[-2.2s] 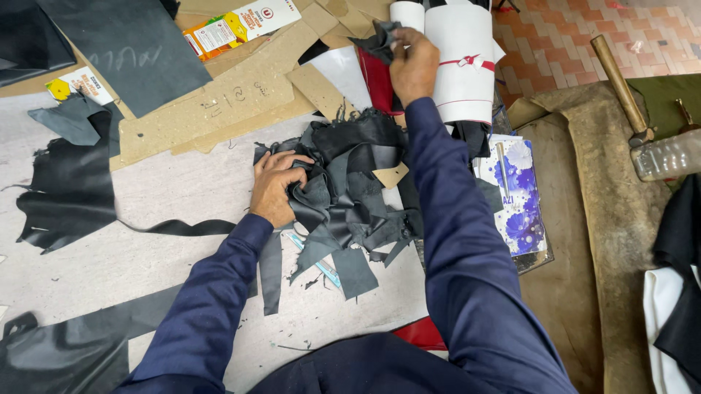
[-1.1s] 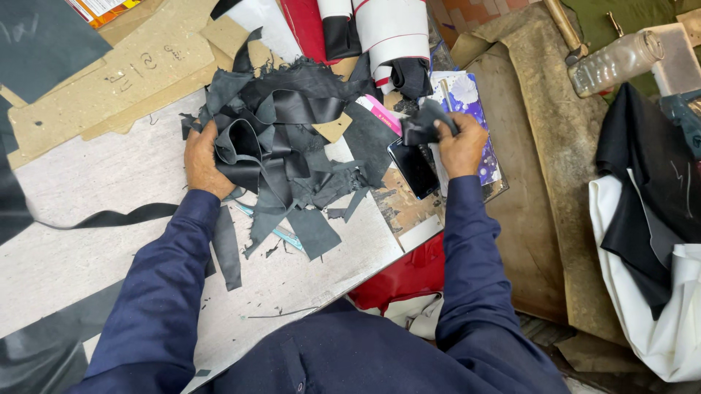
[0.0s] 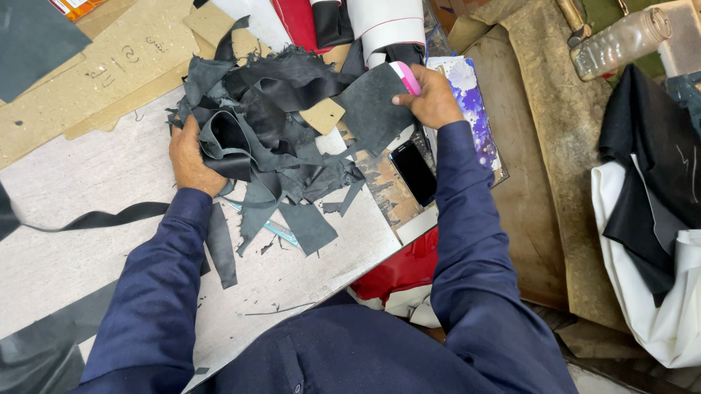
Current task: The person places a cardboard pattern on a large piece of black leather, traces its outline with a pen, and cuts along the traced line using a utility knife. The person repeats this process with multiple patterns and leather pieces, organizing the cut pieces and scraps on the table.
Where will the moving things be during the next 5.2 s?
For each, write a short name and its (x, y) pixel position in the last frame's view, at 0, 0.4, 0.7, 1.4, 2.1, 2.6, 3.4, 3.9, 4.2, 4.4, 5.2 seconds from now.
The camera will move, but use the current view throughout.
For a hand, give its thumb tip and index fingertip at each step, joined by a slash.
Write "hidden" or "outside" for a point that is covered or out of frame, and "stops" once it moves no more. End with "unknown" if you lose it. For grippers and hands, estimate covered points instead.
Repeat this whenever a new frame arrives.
pile of dark leather scraps: (265, 129) (263, 131) (254, 125) (254, 125) (254, 125) (245, 121) (287, 109) (307, 115) (320, 109) (264, 145) (258, 138)
square leather piece on pink-edged card: (376, 106) (404, 67) (400, 92) (384, 173) (259, 248) outside outside outside stops
white square card pattern: hidden (364, 97) (349, 124) (273, 199) (218, 263) (4, 173) outside outside stops
left hand: (244, 148)/(205, 106) (246, 153)/(203, 102) (217, 207)/(193, 126) (260, 233)/(242, 204) (246, 268)/(229, 240) outside outside (47, 192)/outside (262, 205)/(179, 106) (269, 191)/(230, 105) (208, 154)/(186, 109)
right hand: (394, 101)/(400, 83) (432, 64)/(438, 33) (429, 92)/(428, 66) (408, 174)/(402, 163) (295, 231)/(291, 221) (230, 202)/(229, 119) (327, 121)/(319, 99) (351, 110)/(346, 89) (369, 99)/(374, 64) (314, 177)/(283, 131) (343, 48)/(351, 29)

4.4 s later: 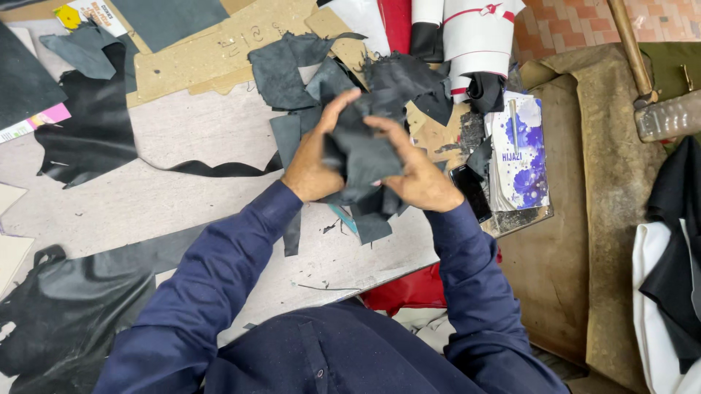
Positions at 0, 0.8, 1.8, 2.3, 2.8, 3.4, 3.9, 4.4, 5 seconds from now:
pile of dark leather scraps: (356, 137) (353, 130) (344, 133) (320, 114) (305, 52) (298, 65) (310, 98) (305, 108) (305, 108)
long rectangular cardboard pattern: hidden hidden (201, 62) (162, 216) (173, 216) (172, 217) (162, 213) stops
small bunch of leather offcuts: hidden hidden hidden (399, 161) (399, 161) (399, 161) (399, 161) (422, 175) (397, 207)
left hand: (358, 177)/(351, 95) (310, 134)/(310, 90) (144, 50)/(123, 17) (166, 222)/(154, 208) (176, 221)/(159, 209) (178, 223)/(163, 210) (175, 226)/(158, 214) stops
right hand: (395, 175)/(384, 127) (455, 67)/(468, 52) (384, 156)/(414, 87) (309, 151)/(339, 106) (342, 32)/(334, 6) (274, 168)/(247, 119) (270, 75)/(271, 51) (439, 150)/(435, 148) (397, 198)/(394, 165)

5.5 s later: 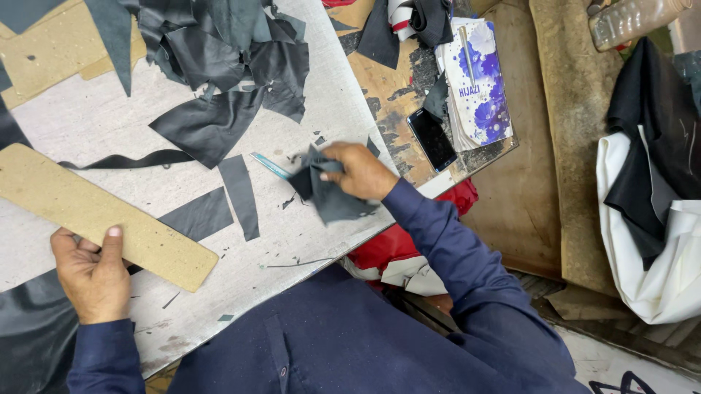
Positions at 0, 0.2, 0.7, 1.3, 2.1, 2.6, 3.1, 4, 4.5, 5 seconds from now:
small dark leather scrap: (437, 97) (437, 97) (437, 97) (415, 110) hidden hidden hidden hidden hidden hidden
long rectangular cardboard pattern: (99, 217) (96, 216) (103, 217) (98, 217) (108, 212) (119, 209) (203, 169) (265, 140) stops
large irregular black leather piece: (33, 339) (33, 339) (33, 339) (33, 339) (33, 339) (33, 339) (33, 339) (107, 237) (182, 227) (167, 232)
short tapered leather strip: (240, 197) (240, 197) (240, 197) (240, 197) (240, 197) (355, 292) hidden hidden hidden hidden
small bunch of leather offcuts: (326, 186) (276, 70) hidden hidden hidden hidden hidden hidden hidden hidden
left hand: (115, 232)/(88, 222) (113, 229)/(90, 221) (116, 232)/(87, 222) (117, 226)/(90, 216) (129, 225)/(71, 205) (135, 226)/(74, 201) (78, 281)/(58, 266) (45, 205)/(36, 182) (91, 280)/(16, 270) (83, 256)/(66, 258)
right hand: (323, 176)/(321, 158) (288, 54)/(293, 28) (369, 185)/(357, 176) (405, 139)/(407, 130) (283, 217)/(284, 182) (354, 263)/(342, 256) (250, 196)/(240, 171) (301, 219)/(301, 215) (285, 209)/(289, 184) (200, 186)/(203, 181)

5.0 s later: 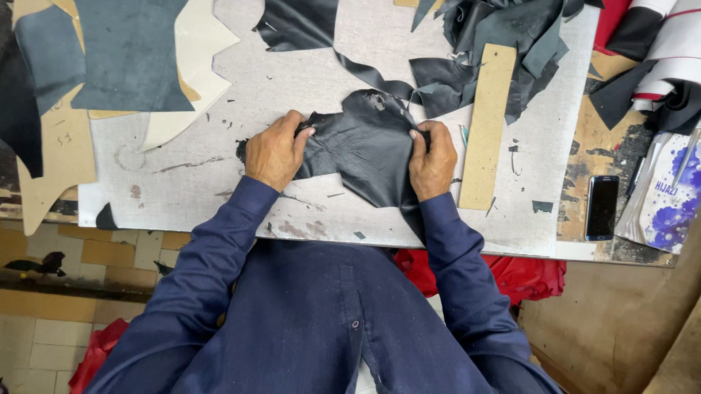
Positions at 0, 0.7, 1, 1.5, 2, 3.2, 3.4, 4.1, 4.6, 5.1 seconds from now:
large irregular black leather piece: (367, 148) (371, 152) (372, 151) (360, 149) (362, 151) (361, 155) (362, 154) (363, 158) (371, 157) (380, 161)
left hand: (312, 128)/(300, 122) (326, 137)/(311, 119) (316, 140)/(304, 127) (293, 142)/(282, 129) (284, 146)/(278, 135) (278, 141)/(274, 135) (279, 141)/(275, 134) (279, 138)/(276, 134) (312, 137)/(297, 117) (361, 125)/(349, 118)
right hand: (415, 130)/(422, 127) (392, 174)/(425, 135) (376, 203)/(419, 138) (349, 222)/(342, 140) (367, 226)/(364, 168) (370, 355)/(347, 347) (365, 337)/(345, 325) (360, 330)/(341, 323) (399, 238)/(392, 223) (433, 239)/(443, 235)

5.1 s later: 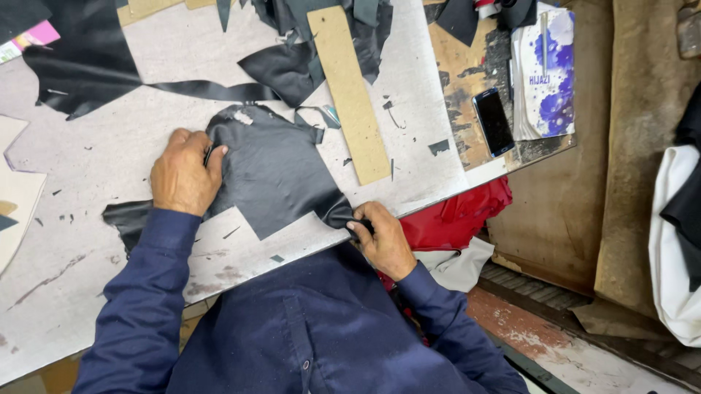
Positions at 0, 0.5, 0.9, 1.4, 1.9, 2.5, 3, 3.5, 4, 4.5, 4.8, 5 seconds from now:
long rectangular cardboard pattern: (348, 95) (348, 95) (344, 82) (365, 80) (264, 158) (286, 180) (277, 181) (278, 172) (275, 163) (276, 165) (260, 173) (260, 171)
large irregular black leather piece: (263, 173) (102, 212) (140, 243) (191, 213) (138, 227) (121, 243) stops
teal utility knife: (331, 114) (331, 114) (331, 114) (331, 114) (331, 114) (331, 114) (344, 128) (361, 182) (356, 169) (359, 171) (335, 138) (258, 150)
left hand: (225, 147)/(207, 146) (56, 257)/(40, 250) (159, 269)/(89, 281) (349, 246)/(338, 174) (236, 246)/(193, 193) (237, 226)/(213, 194) (242, 215)/(223, 194) (240, 204)/(219, 190) (226, 201)/(218, 186) (229, 207)/(221, 194) (279, 208)/(280, 179) (287, 203)/(284, 178)
right hand: (351, 224)/(358, 215) (302, 154)/(299, 131) (354, 151)/(367, 121) (373, 162)/(384, 135) (354, 214)/(334, 170) (370, 185)/(336, 169) (358, 140)/(354, 118) (351, 183)/(347, 154) (346, 167)/(342, 138) (350, 175)/(342, 144) (340, 151)/(328, 130) (278, 155)/(248, 152)

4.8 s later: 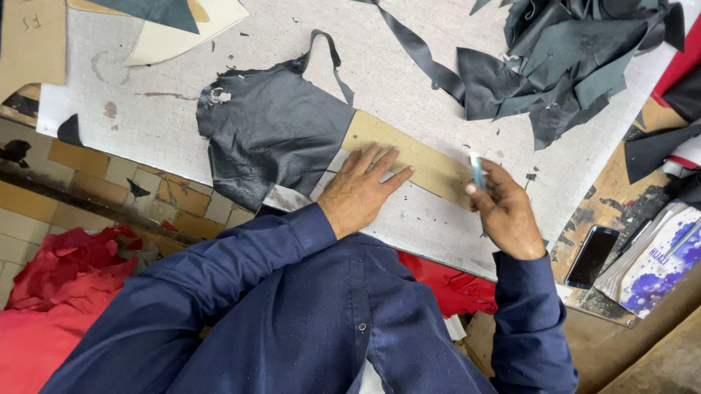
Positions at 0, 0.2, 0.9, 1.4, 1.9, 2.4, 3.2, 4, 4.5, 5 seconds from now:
long rectangular cardboard pattern: (411, 159) (405, 154) (419, 158) (445, 167) (462, 112) (468, 128) stops
large irregular black leather piece: (272, 129) (272, 129) (272, 129) (272, 129) (272, 129) (296, 117) (288, 130) (461, 217) (425, 200) (496, 212)
teal utility knife: (478, 175) (420, 137) (444, 34) (493, 216) (453, 182) (477, 204) (683, 269) (495, 250) (461, 268) (556, 256)
long black leather strip: hidden hidden hidden hidden (401, 159) (412, 183) (668, 195) (595, 198) stops
left hand: (379, 188)/(401, 168) (386, 189)/(400, 168) (392, 187)/(398, 169) (384, 175)/(403, 141) (373, 143)/(378, 107) (337, 156)/(345, 140) (336, 152)/(328, 139) (414, 233)/(427, 208) (345, 190)/(330, 188) (371, 159)/(379, 138)
right hand: (469, 187)/(473, 162) (427, 152)/(408, 131) (396, 94)/(371, 83) (496, 202)/(503, 193) (423, 183)/(452, 164) (454, 199)/(461, 193) (694, 230)/(699, 224) (475, 215)/(486, 200) (455, 221)/(463, 220) (535, 222)/(542, 229)

